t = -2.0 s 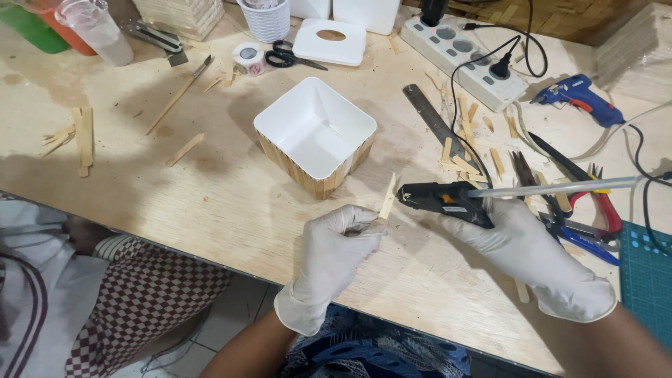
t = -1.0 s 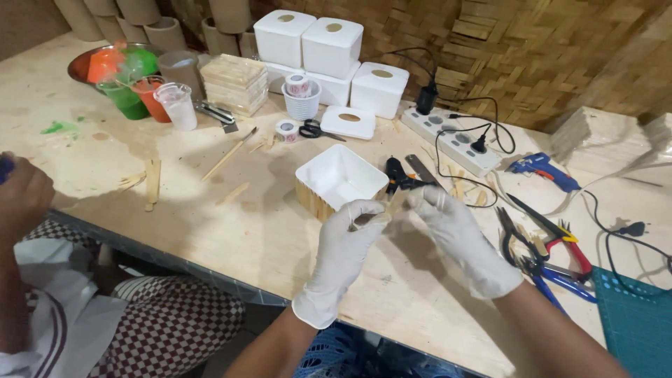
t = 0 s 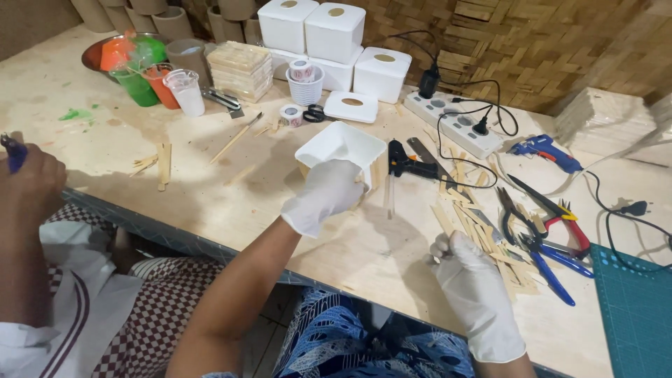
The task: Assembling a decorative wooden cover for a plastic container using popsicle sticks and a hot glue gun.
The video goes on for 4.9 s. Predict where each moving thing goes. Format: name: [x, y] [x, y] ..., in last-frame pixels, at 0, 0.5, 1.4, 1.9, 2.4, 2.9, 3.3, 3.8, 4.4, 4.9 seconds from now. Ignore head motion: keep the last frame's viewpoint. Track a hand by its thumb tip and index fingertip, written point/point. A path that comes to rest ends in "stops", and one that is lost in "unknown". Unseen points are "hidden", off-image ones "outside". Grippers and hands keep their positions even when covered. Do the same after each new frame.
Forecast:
white container covered with popsicle sticks: [339, 155] [366, 185] [385, 191] [388, 195] [392, 198] [393, 200] [392, 200] [392, 204] [386, 207] [384, 210]
wooden popsicle stick: [442, 220] [423, 219] [384, 215] [388, 221] [391, 223] [392, 225] [392, 227] [394, 233] [386, 238] [386, 243]
left hand: [359, 187]/[354, 187] [373, 223]/[377, 199] [381, 222]/[388, 210] [381, 223]/[388, 216] [383, 223]/[390, 218] [382, 222]/[386, 223] [384, 226]/[379, 224] [388, 241]/[391, 232] [375, 235]/[348, 258] [375, 236]/[352, 260]
right hand: [459, 234]/[453, 246] [412, 222]/[415, 230] [410, 220]/[417, 225] [408, 221]/[416, 232] [411, 221]/[430, 238] [411, 223]/[429, 239] [415, 224]/[430, 239] [410, 229]/[423, 243] [399, 238]/[422, 248] [398, 243]/[423, 253]

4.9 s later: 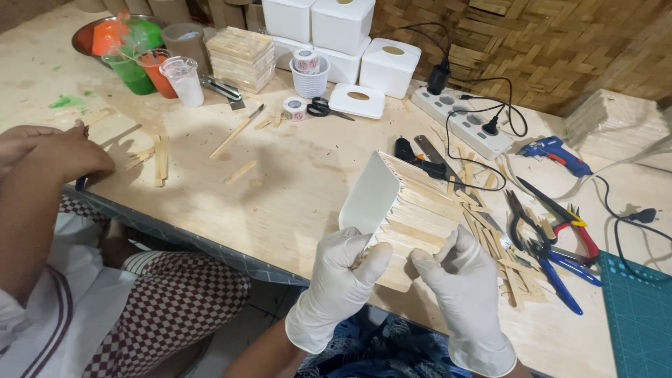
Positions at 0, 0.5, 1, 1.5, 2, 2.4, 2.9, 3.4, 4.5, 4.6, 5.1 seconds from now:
white container covered with popsicle sticks: [397, 217] [398, 219] [392, 213] [382, 203] [396, 250] [419, 279] [360, 247] [313, 171] [337, 166] [327, 163] [313, 167]
white lid with oval hole: [357, 101] [357, 101] [357, 101] [357, 101] [357, 101] [357, 101] [357, 101] [353, 96] [324, 116] [322, 124] [304, 146]
left hand: [387, 245]/[362, 269] [382, 245]/[356, 272] [406, 264]/[396, 242] [368, 254]/[397, 244] [402, 351]/[409, 260] [370, 342]/[380, 207] [327, 302]/[294, 175] [306, 191]/[270, 128] [85, 215]/[85, 200] [203, 214]/[206, 167] [300, 205]/[278, 125]
right hand: [411, 253]/[437, 264] [423, 251]/[436, 256] [451, 231]/[441, 240] [449, 243]/[446, 197] [437, 243]/[421, 223] [441, 239]/[413, 246] [452, 192]/[418, 199] [376, 116]/[382, 104] [348, 150]/[340, 97] [349, 165]/[338, 136] [327, 181]/[318, 148]

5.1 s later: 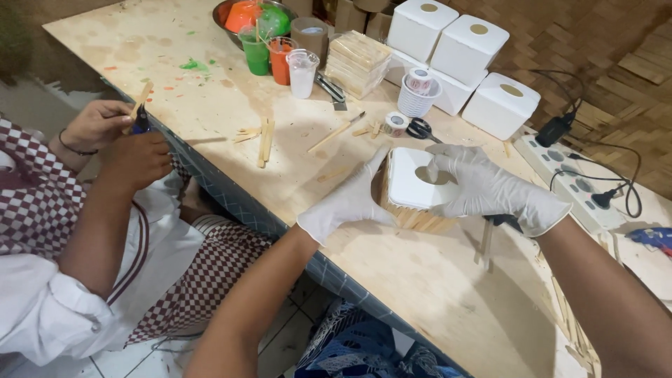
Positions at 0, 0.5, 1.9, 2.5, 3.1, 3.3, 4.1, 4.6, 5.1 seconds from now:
white container covered with popsicle sticks: [417, 197] [418, 197] [422, 195] [420, 194] [424, 197] [426, 194] [436, 231] [418, 214] [428, 208]
white lid with oval hole: [422, 178] [423, 178] [431, 178] [427, 179] [431, 181] [432, 184] [440, 271] [421, 212] [430, 200]
left hand: [394, 232]/[390, 145] [404, 225]/[401, 142] [405, 210]/[408, 146] [404, 220]/[418, 171] [427, 161]/[403, 148] [438, 157]/[403, 143] [422, 298]/[375, 160] [413, 223]/[398, 198] [416, 213]/[400, 208]
right hand: [427, 216]/[426, 179] [433, 216]/[426, 165] [434, 231]/[436, 154] [430, 233]/[432, 167] [451, 159]/[460, 147] [446, 177]/[474, 154] [457, 284]/[466, 205] [465, 268]/[452, 201] [462, 210]/[449, 205]

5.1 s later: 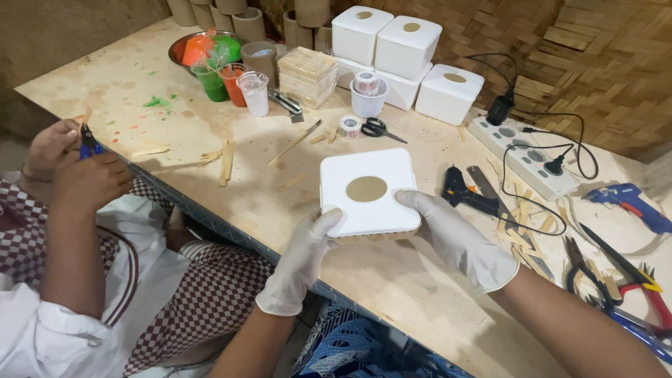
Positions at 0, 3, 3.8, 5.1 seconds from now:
white container covered with popsicle sticks: [370, 201] [168, 115] stops
white lid with oval hole: [369, 192] [167, 95] stops
black hot glue gun: [464, 193] [464, 193] [464, 193] [453, 167]
left hand: [347, 206]/[344, 204] [379, 237]/[345, 187] [438, 251]/[410, 251] [380, 256]/[371, 243]
right hand: [385, 196]/[387, 195] [561, 278]/[582, 263] [556, 263]/[559, 261] [461, 136]/[450, 135]

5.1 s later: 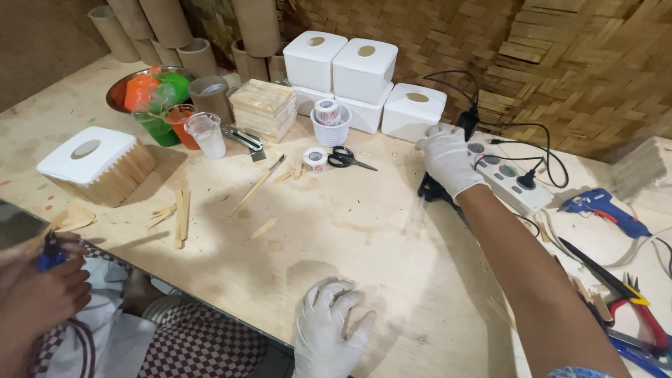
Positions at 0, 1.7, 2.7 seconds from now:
black hot glue gun: [434, 189] [456, 202] [456, 202]
left hand: [372, 313]/[361, 299] outside outside
right hand: [438, 155]/[426, 155] outside [519, 299]/[525, 286]

